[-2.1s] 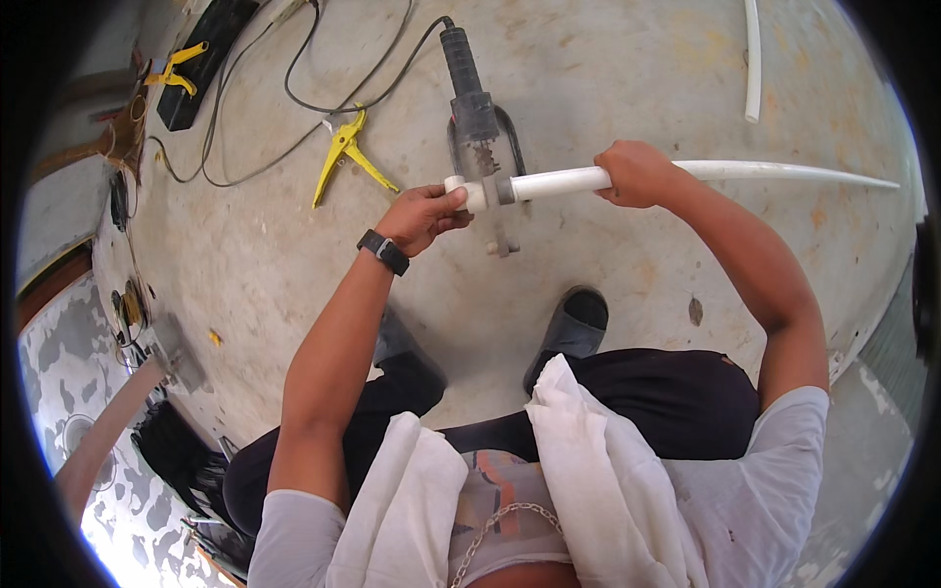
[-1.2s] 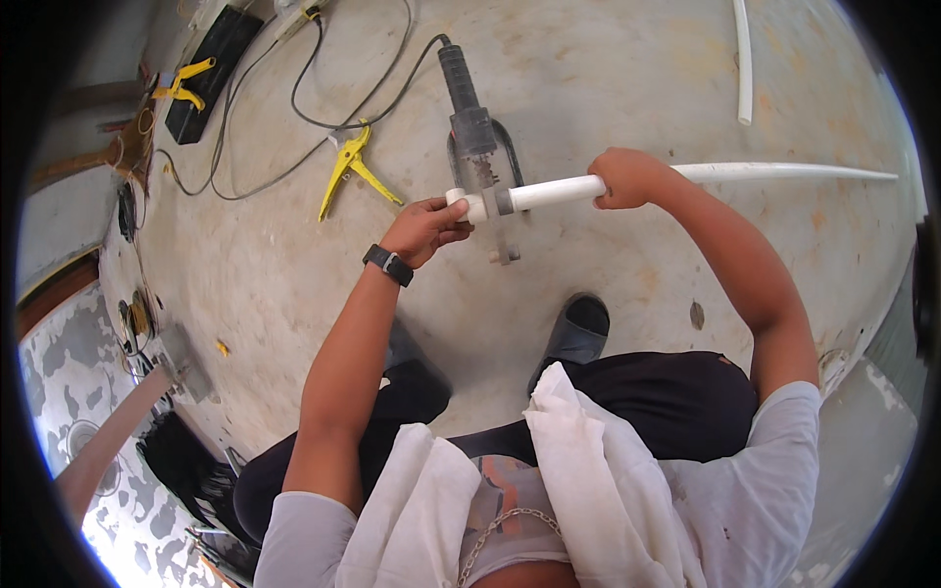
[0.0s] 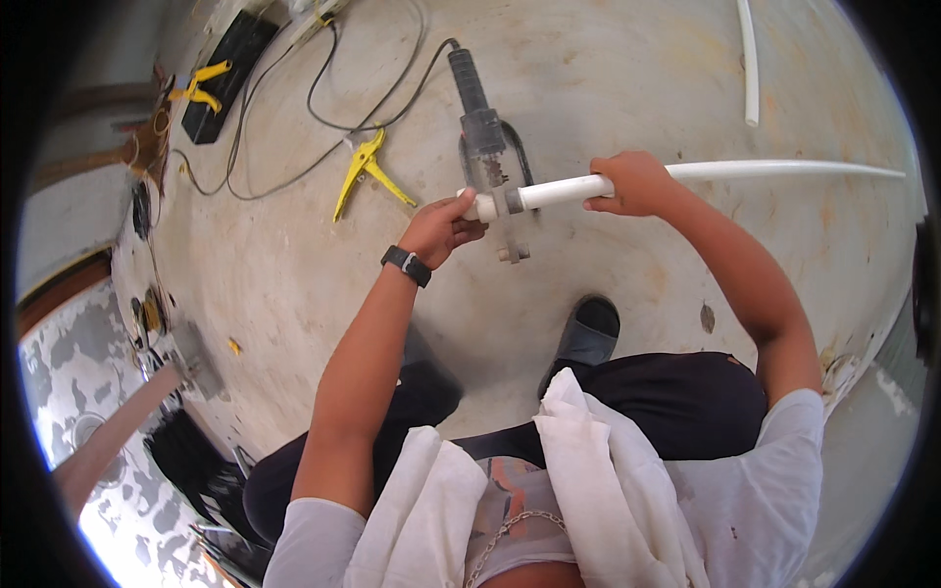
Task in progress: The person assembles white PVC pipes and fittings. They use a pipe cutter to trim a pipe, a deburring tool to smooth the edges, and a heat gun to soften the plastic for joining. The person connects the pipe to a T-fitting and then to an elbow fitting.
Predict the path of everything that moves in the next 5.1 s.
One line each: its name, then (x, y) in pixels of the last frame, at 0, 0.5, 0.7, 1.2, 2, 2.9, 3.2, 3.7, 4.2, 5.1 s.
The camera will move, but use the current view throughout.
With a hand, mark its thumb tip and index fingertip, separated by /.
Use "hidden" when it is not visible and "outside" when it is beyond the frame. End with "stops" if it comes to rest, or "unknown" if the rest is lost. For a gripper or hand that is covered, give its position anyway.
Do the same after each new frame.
white pipe with red stripe: (694, 171) (700, 171) (702, 171) (701, 169) (699, 168) (713, 162) (706, 162) (704, 163) (702, 157) (722, 162)
white T-fitting: (479, 206) (481, 202) (482, 203) (478, 204) (476, 205) (471, 208) (472, 210) (473, 210) (472, 201) (464, 184)
left hand: (471, 192)/(481, 201) (473, 192)/(481, 196) (475, 195)/(481, 196) (478, 211)/(476, 194) (465, 182)/(475, 206) (462, 190)/(466, 201) (463, 192)/(466, 204) (463, 199)/(468, 202) (465, 200)/(466, 190) (458, 206)/(450, 176)
right hand: (593, 204)/(605, 183) (602, 188)/(612, 179) (606, 192)/(612, 181) (602, 192)/(611, 184) (599, 196)/(608, 169) (591, 182)/(620, 187) (595, 193)/(620, 183) (599, 195)/(612, 171) (595, 185)/(616, 169) (628, 186)/(645, 163)

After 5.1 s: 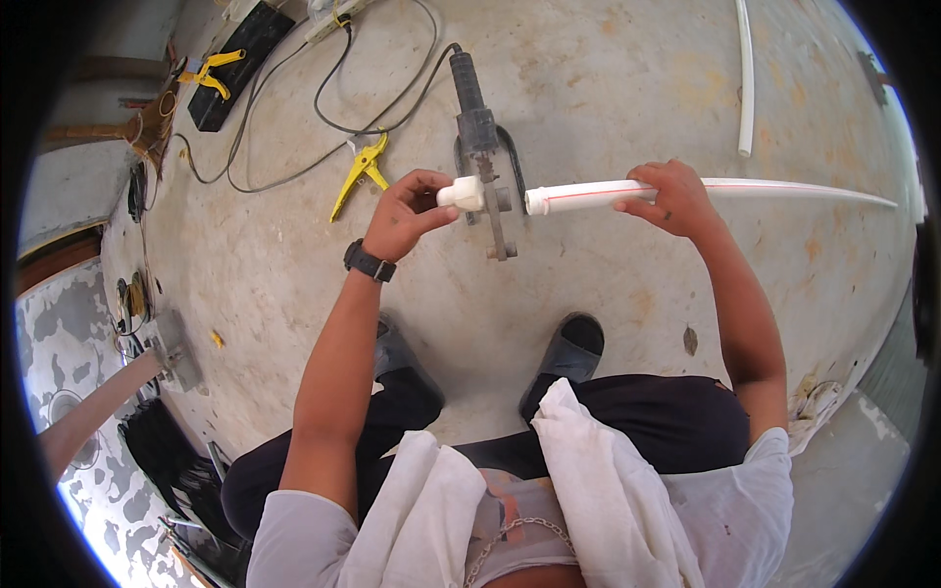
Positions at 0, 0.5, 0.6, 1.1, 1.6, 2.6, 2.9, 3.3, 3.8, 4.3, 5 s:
white pipe with red stripe: (712, 187) (714, 184) (714, 186) (715, 196) (727, 208) (740, 204) (741, 200) (800, 152) (770, 205) (714, 238) (710, 230)
white T-fitting: (462, 194) (493, 204) (493, 207) (499, 217) (498, 232) (505, 226) (508, 219) (353, 172) (315, 277) (299, 330) (302, 319)
left hand: (454, 215)/(449, 185) (484, 221)/(482, 197) (485, 222)/(483, 198) (496, 233)/(494, 204) (498, 246)/(491, 209) (503, 240)/(497, 203) (510, 229)/(503, 200) (289, 80)/(353, 105) (189, 127)/(369, 85) (166, 206)/(350, 129) (186, 175)/(367, 130)
right hand: (619, 206)/(637, 186) (615, 206)/(635, 187) (612, 207)/(634, 188) (601, 225)/(637, 206) (605, 247)/(646, 221) (610, 248)/(658, 219) (611, 241)/(657, 214) (514, 144)/(596, 160) (535, 255)/(577, 225) (537, 293)/(547, 262) (534, 286)/(546, 257)

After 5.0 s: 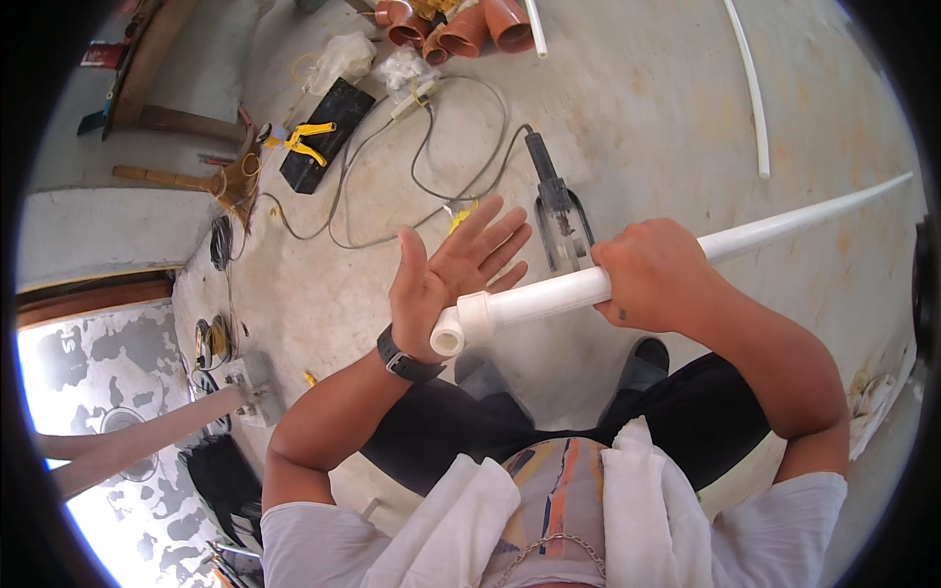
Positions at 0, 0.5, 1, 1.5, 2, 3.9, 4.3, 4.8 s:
white pipe with red stripe: (720, 244) (725, 194) (710, 192) (706, 211) (706, 212) (731, 180) (791, 218) (808, 231)
white T-fitting: (460, 325) (463, 252) (449, 249) (451, 272) (454, 274) (489, 240) (690, 254) (655, 243)
yellow pipe cutter: (460, 219) (460, 219) (460, 219) (460, 219) (460, 219) (460, 219) (460, 219) (467, 240)
left hand: (386, 221)/(498, 201) (359, 188)/(456, 156) (339, 186)/(447, 146) (348, 211)/(446, 167) (343, 219)/(453, 165) (382, 188)/(449, 149) (399, 167)/(417, 178) (454, 270)/(444, 267)
right hand: (612, 299)/(618, 279) (575, 275)/(602, 238) (562, 262)/(591, 228) (600, 256)/(601, 249) (596, 257)/(601, 249) (604, 230)/(611, 211) (722, 259)/(727, 243) (717, 267)/(728, 253)

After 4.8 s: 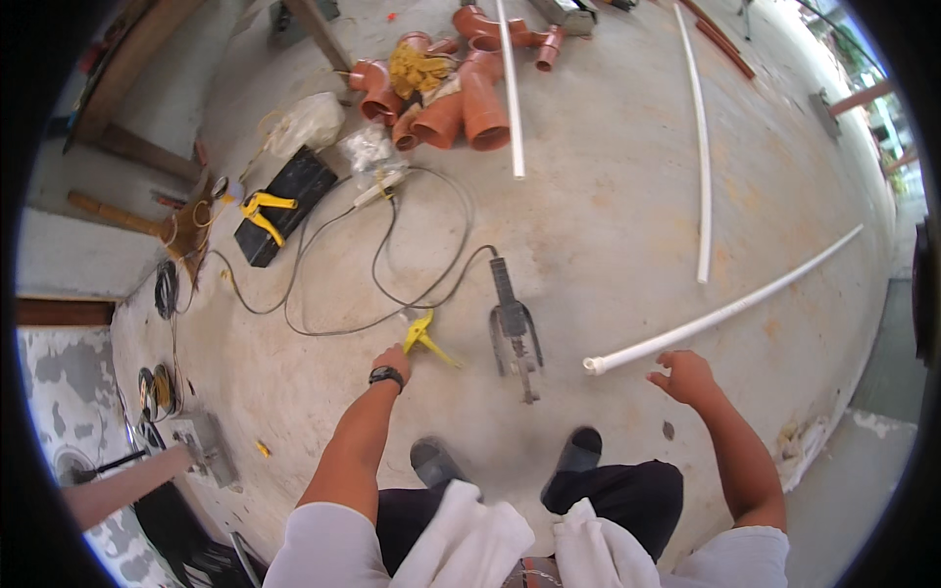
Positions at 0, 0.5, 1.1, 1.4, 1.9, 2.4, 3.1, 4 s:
yellow pipe cutter: (419, 332) (463, 444) (851, 328) (827, 305) (797, 204) (745, 110) outside outside
long thin white pipe: (509, 59) (509, 59) (509, 59) (509, 59) (499, 95) (495, 77) outside outside
left hand: (407, 362)/(397, 357) (449, 500)/(464, 503) (844, 432)/(812, 479) (599, 80)/(616, 116) (521, 92)/(492, 103) (519, 68)/(505, 83) unknown
right hand: (649, 380)/(660, 365) (587, 488)/(543, 492) (861, 383)/(846, 379) (844, 320)/(847, 314) (815, 78)/(817, 97) (786, 77)/(772, 94) outside unknown

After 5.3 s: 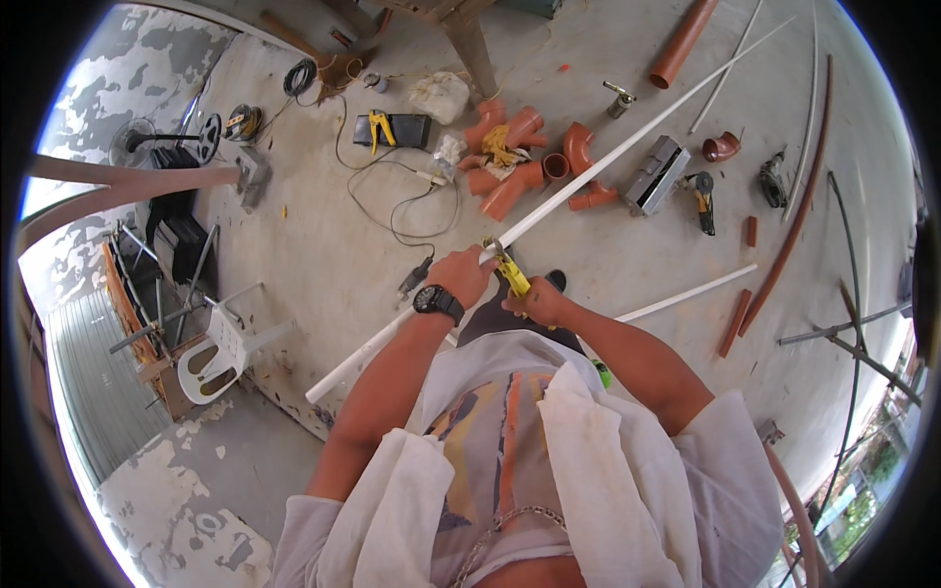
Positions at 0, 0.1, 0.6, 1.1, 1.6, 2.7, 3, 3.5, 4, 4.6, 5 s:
yellow pipe cutter: (510, 272) (511, 274) (528, 291) (540, 300) (562, 311) (559, 307) (546, 298) (540, 295) (543, 300) (562, 325) (564, 343)
long thin white pipe: (573, 187) (572, 187) (577, 207) (588, 219) (609, 225) (604, 209) (591, 214) (587, 211) (586, 215) (596, 231) (592, 260)
left hand: (495, 264)/(477, 260) (494, 265)/(477, 259) (511, 284)/(493, 276) (527, 292)/(510, 287) (549, 302)/(531, 304) (550, 279)/(528, 291) (519, 299)/(497, 301) (510, 291)/(492, 298) (509, 300)/(495, 302) (540, 315)/(515, 303) (553, 321)/(549, 307)
right hand: (504, 305)/(514, 311) (504, 305)/(515, 312) (521, 316)/(542, 325) (538, 320)/(551, 322) (556, 328)/(569, 331) (551, 328)/(570, 340) (543, 325)/(563, 332) (539, 321)/(554, 324) (542, 323)/(556, 328) (563, 340)/(570, 348) (566, 355)/(571, 362)

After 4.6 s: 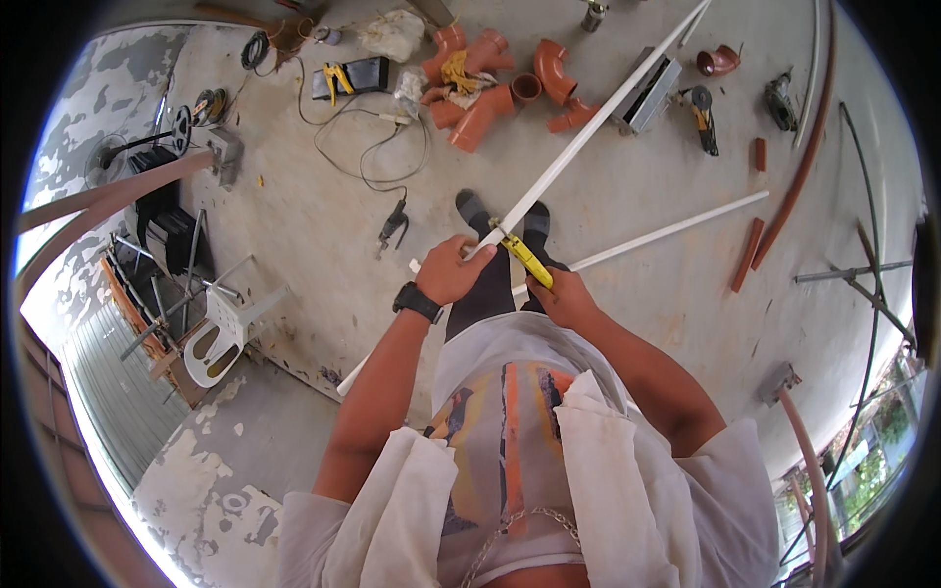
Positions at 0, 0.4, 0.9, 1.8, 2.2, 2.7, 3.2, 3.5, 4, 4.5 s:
yellow pipe cutter: (528, 260) (531, 282) (524, 279) (503, 236) (500, 242) (517, 223) (602, 204) (488, 195) (321, 268) (239, 298)
long thin white pipe: (570, 150) (568, 186) (563, 187) (556, 139) (554, 135) (592, 78) stops
short white pipe piece: hidden hidden hidden hidden hidden (376, 306) (361, 368) (342, 403) (263, 370) (232, 313)
left hand: (493, 251)/(469, 238) (507, 257)/(506, 240) (502, 251)/(499, 240) (455, 236)/(452, 231) (459, 245)/(457, 240) (418, 278)/(403, 281) (364, 364)/(358, 359) (342, 395)/(334, 393) (267, 374)/(262, 371) (225, 318)/(226, 308)
right hand: (528, 279)/(540, 287) (532, 297)/(542, 304) (521, 297)/(534, 301) (505, 259)/(524, 274) (503, 262)/(517, 271) (518, 242)/(527, 255) (602, 222)/(618, 223) (499, 217)/(512, 214) (324, 281)/(340, 277) (241, 315)/(251, 311)

